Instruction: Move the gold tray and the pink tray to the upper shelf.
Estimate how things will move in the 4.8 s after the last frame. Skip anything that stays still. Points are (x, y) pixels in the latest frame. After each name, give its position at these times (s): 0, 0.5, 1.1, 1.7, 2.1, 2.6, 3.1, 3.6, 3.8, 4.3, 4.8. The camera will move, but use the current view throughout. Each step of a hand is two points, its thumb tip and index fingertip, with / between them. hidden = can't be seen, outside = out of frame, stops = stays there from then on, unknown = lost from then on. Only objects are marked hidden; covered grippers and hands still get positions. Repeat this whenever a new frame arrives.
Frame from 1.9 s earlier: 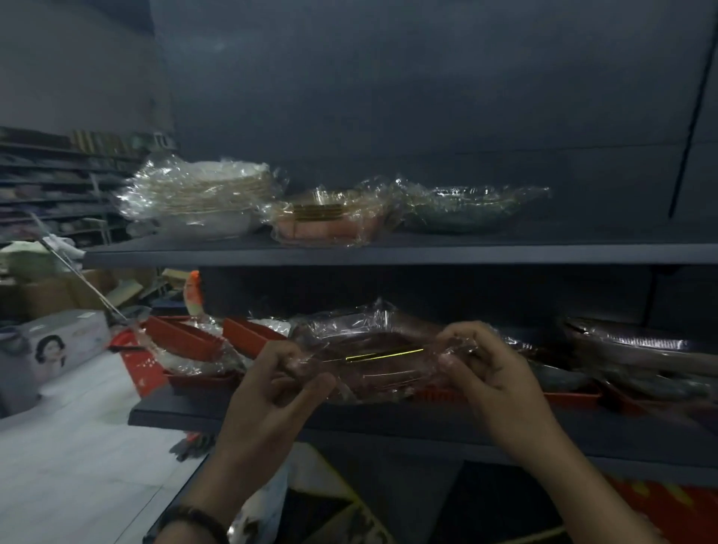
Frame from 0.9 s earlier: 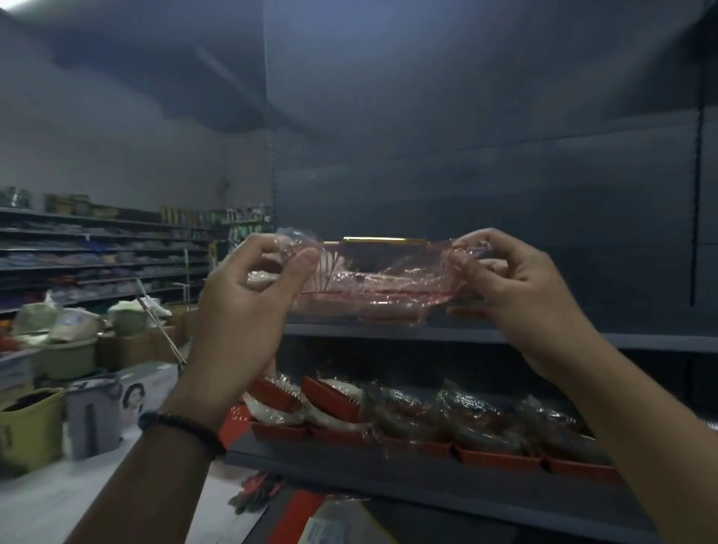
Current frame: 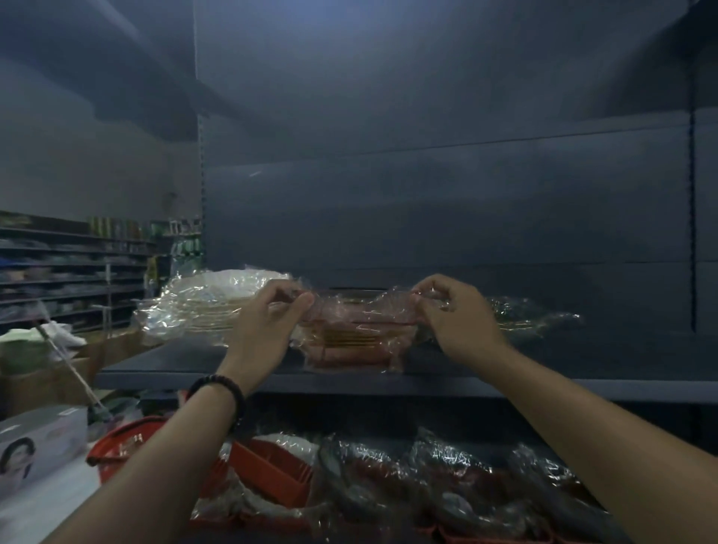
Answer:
pink gold-rimmed wrapped tray: (712, 480) (712, 480) (712, 480) (712, 480) (712, 480) (712, 480) (712, 480) outside outside outside outside
left hand: (309, 296)/(306, 303) (308, 307)/(308, 308) (311, 312)/(309, 310) (311, 326)/(311, 338) (313, 340)/(293, 317) (552, 523)/(549, 515) (643, 490)/(652, 466) (660, 476)/(662, 474) (688, 488)/(687, 487) outside outside/(662, 464)
right hand: (412, 296)/(412, 300) (403, 304)/(400, 306) (408, 314)/(401, 316) (404, 321)/(414, 343) (429, 331)/(423, 323) (674, 533)/(670, 531) outside outside outside outside outside

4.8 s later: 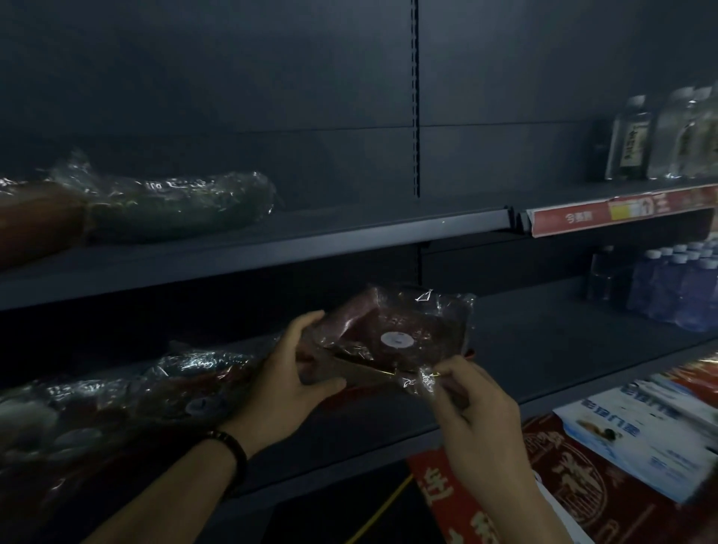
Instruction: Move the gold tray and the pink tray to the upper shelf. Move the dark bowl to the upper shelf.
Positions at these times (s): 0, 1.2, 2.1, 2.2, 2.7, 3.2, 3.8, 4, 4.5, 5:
pink gold-rimmed wrapped tray: (389, 339) outside hidden outside outside outside outside outside outside outside

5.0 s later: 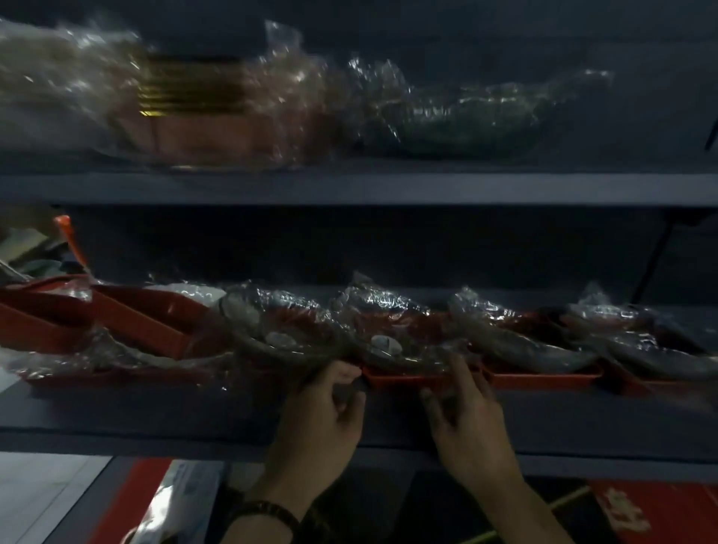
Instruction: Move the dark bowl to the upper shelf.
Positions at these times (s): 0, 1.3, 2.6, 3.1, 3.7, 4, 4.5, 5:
dark translucent wrapped bowl: (398, 334) (365, 360) outside (491, 26) (464, 108) (463, 106) stops
left hand: (364, 390)/(368, 375) (316, 417)/(294, 360) unknown
right hand: (425, 392)/(436, 346) (428, 422)/(426, 408) unknown

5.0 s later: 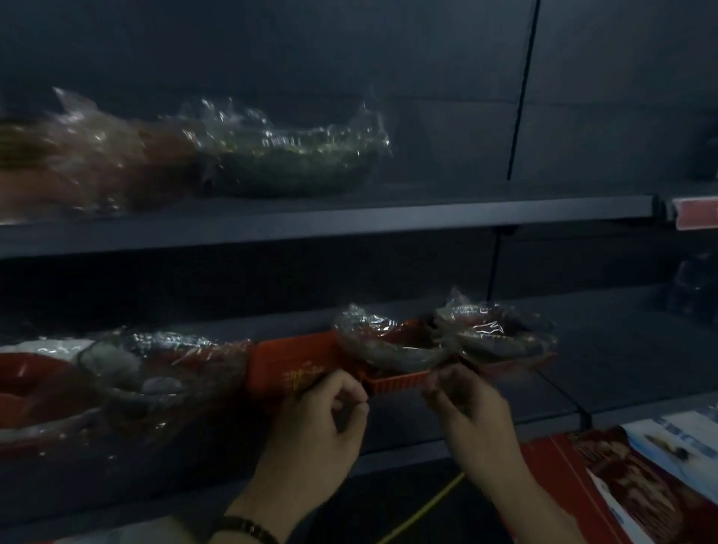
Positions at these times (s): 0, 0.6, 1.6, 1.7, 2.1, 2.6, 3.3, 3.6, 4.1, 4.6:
dark translucent wrapped bowl: (389, 342) (389, 342) (355, 361) (351, 364) (344, 359) (329, 209) (299, 72) (302, 129) (307, 151) (297, 148)
left hand: (368, 405)/(367, 400) (365, 386)/(361, 371) (316, 390)/(278, 333) (310, 396)/(286, 344) (276, 403)/(266, 362) unknown
right hand: (429, 387)/(428, 394) (415, 366)/(429, 338) (397, 393)/(406, 380) (393, 397)/(401, 383) (410, 394)/(416, 374) (589, 47)/(594, 20) outside (343, 77)/(349, 71) (354, 126)/(351, 137) (396, 136)/(376, 125)

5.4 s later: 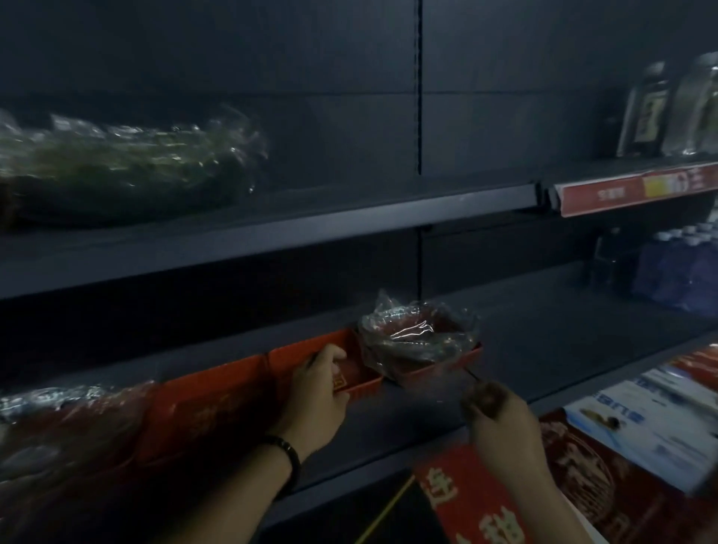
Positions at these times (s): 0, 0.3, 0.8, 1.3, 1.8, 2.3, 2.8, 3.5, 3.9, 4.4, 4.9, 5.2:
dark translucent wrapped bowl: (417, 337) (417, 337) (426, 334) (418, 347) (365, 360) (270, 417) hidden outside (86, 66) (144, 134) (149, 141) (153, 142)
left hand: (342, 391)/(348, 357) (361, 364)/(364, 323) (385, 342)/(389, 344) (369, 345)/(374, 341) (309, 372)/(313, 367) (176, 420)/(170, 404) unknown
right hand: (466, 409)/(471, 418) (465, 404)/(454, 386) (468, 389)/(466, 375) (464, 372)/(474, 328) (422, 379)/(419, 362) (365, 421)/(357, 417) unknown

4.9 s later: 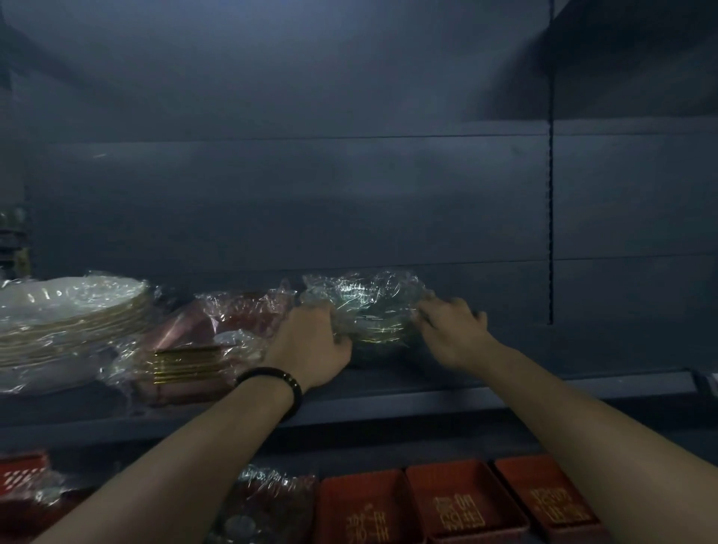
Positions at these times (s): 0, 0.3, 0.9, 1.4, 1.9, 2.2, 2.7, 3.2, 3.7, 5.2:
dark translucent wrapped bowl: (264, 507) (264, 507) (264, 507) (264, 507) (242, 516) (234, 524) outside outside outside (371, 281)
left hand: (341, 334)/(336, 321) (343, 342)/(331, 313) outside outside outside outside outside/(171, 525) outside outside (335, 272)/(328, 278)
right hand: (415, 313)/(424, 330) (417, 335)/(410, 305) (318, 508)/(316, 519) outside outside/(268, 543) (275, 542)/outside outside outside outside (414, 272)/(410, 277)

